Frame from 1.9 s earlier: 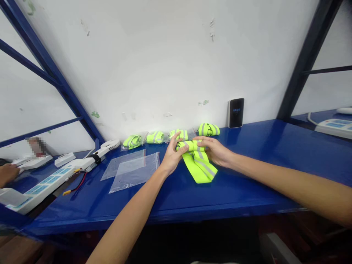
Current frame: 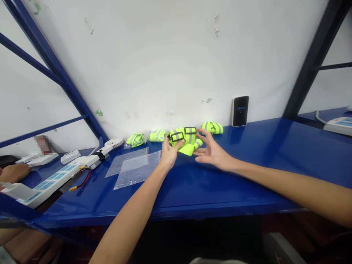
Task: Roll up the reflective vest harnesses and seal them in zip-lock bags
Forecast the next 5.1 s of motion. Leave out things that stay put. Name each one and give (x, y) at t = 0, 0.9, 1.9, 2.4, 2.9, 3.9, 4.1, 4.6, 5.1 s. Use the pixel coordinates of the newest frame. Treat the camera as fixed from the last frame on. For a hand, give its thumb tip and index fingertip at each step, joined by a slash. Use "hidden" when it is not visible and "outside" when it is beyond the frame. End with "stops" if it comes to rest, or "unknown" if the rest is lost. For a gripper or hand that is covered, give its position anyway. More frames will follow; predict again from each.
neon yellow reflective harness: (184, 139) (195, 149) (196, 151) (199, 150) (201, 147) (201, 146) (200, 147) (198, 148) (197, 154)
clear zip-lock bag: (137, 169) (137, 169) (137, 169) (137, 169) (148, 164) (168, 157) (172, 157) (175, 159) (178, 156)
left hand: (186, 141)/(178, 133) (194, 153)/(191, 140) (193, 142)/(194, 140) (196, 147)/(193, 137) (165, 175)/(164, 146) (189, 173)/(188, 151) (192, 171)/(187, 153) (194, 162)/(184, 153) (192, 160)/(184, 149)
right hand: (196, 157)/(197, 129) (199, 142)/(195, 140) (196, 139)/(198, 143) (196, 138)/(195, 143) (200, 135)/(199, 139) (199, 141)/(199, 140) (198, 141)/(198, 139) (197, 145)/(198, 142) (195, 152)/(194, 149)

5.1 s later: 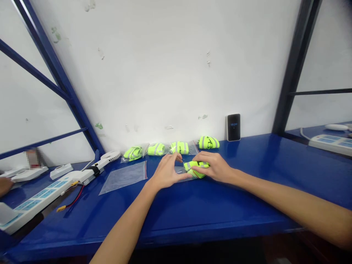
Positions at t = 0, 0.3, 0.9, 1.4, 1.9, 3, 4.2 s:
neon yellow reflective harness: (196, 169) (197, 166) (198, 169) (197, 172) (195, 169) (185, 166) (181, 165)
clear zip-lock bag: (177, 171) (175, 167) (175, 168) (176, 170) (176, 169) (169, 167) (173, 166)
left hand: (191, 176)/(183, 164) (193, 175)/(188, 161) (193, 178)/(193, 165) (194, 183)/(191, 170) (199, 180)/(192, 163) (187, 173)/(181, 162) (184, 162)/(183, 162)
right hand: (194, 167)/(193, 164) (194, 163)/(195, 160) (198, 167)/(195, 165) (198, 172)/(194, 168) (195, 167)/(193, 164) (196, 170)/(189, 164) (194, 170)/(189, 155)

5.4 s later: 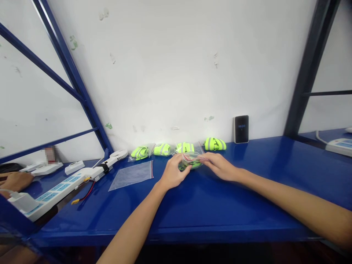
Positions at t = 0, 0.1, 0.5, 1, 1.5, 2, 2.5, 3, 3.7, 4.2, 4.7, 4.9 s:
neon yellow reflective harness: (190, 163) (192, 162) (190, 163) (189, 169) (193, 183) (193, 168) (194, 179) (198, 188) stops
clear zip-lock bag: (188, 162) (189, 162) (189, 162) (190, 168) (191, 182) (192, 165) (194, 174) (199, 184) stops
left hand: (192, 165)/(193, 158) (191, 165)/(192, 158) (187, 162)/(189, 159) (180, 152)/(184, 162) (174, 150)/(177, 155) (185, 158)/(189, 157) (189, 161)/(188, 154) (185, 158)/(189, 161) (184, 168)/(188, 166) (183, 168)/(182, 168) (187, 162)/(182, 156) (187, 162)/(182, 155)
right hand: (202, 161)/(196, 162) (203, 162)/(194, 160) (202, 162)/(203, 160) (206, 175)/(201, 175) (195, 184)/(188, 163) (198, 164)/(199, 150) (198, 164)/(192, 163) (201, 160)/(199, 168) (200, 164)/(197, 164) (200, 165)/(198, 165) (200, 157)/(195, 154) (191, 160)/(190, 161)

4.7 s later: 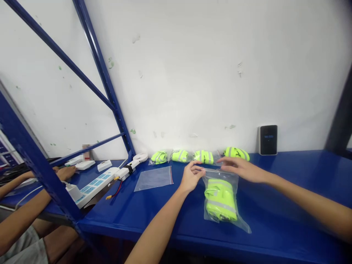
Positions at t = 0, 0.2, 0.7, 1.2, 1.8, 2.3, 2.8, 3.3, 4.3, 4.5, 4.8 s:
clear zip-lock bag: (222, 197) (220, 196) (220, 196) (221, 198) (219, 197) (218, 202) (217, 200) (216, 202) (218, 204) stops
left hand: (207, 171)/(201, 163) (207, 171)/(201, 163) (205, 170)/(201, 163) (205, 170)/(205, 172) (204, 171)/(202, 173) (200, 173)/(199, 177) (203, 177)/(204, 177) (201, 175)/(202, 176) (206, 176)/(207, 176) stops
right hand: (221, 168)/(215, 163) (212, 170)/(210, 170) (209, 171)/(210, 174) (207, 171)/(210, 173) (222, 173)/(228, 173) (228, 177)/(232, 180) (211, 173)/(213, 176) (206, 173)/(206, 175) (210, 174)/(210, 175) stops

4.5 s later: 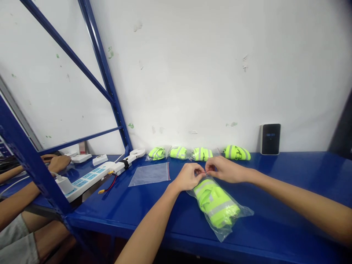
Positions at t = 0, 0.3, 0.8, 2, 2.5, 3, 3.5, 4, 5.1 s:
neon yellow reflective harness: (216, 205) (217, 204) (219, 206) (200, 151) (188, 146) stops
clear zip-lock bag: (217, 205) (217, 204) (220, 205) (201, 151) (189, 146) stops
neon yellow reflective harness: (238, 153) (238, 153) (238, 153) (238, 153) (235, 152) (235, 168) (226, 193) (224, 198) (214, 187)
left hand: (205, 175)/(206, 176) (205, 175)/(205, 176) (205, 178)/(203, 180) (164, 182)/(165, 175) (162, 178)/(164, 175) (191, 162)/(190, 167) (207, 175)/(211, 174) (209, 171)/(211, 176) (206, 185)/(208, 166)
right hand: (209, 173)/(208, 175) (208, 173)/(208, 175) (216, 172)/(216, 177) (221, 148)/(216, 146) (234, 147)/(232, 145) (235, 166)/(232, 163) (232, 177)/(234, 183) (247, 179)/(232, 179) (219, 180)/(214, 166)

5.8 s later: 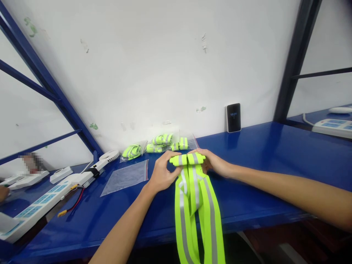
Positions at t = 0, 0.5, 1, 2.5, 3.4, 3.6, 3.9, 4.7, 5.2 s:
neon yellow reflective harness: (194, 192) (192, 195) (198, 198) (199, 194) (198, 195) (198, 197) stops
left hand: (180, 167)/(182, 156) (176, 159)/(179, 153) (184, 171)/(174, 144) (185, 166)/(187, 158) (188, 164)/(189, 157) (188, 164)/(189, 157) (188, 165)/(190, 160) (183, 163)/(187, 159) (183, 164)/(188, 157)
right hand: (195, 151)/(188, 156) (198, 167)/(189, 146) (196, 148)/(194, 157) (192, 158)/(192, 161) (190, 165)/(189, 161) (190, 166)/(187, 160) (189, 165)/(186, 161) (187, 161)/(184, 160) (185, 162)/(182, 158)

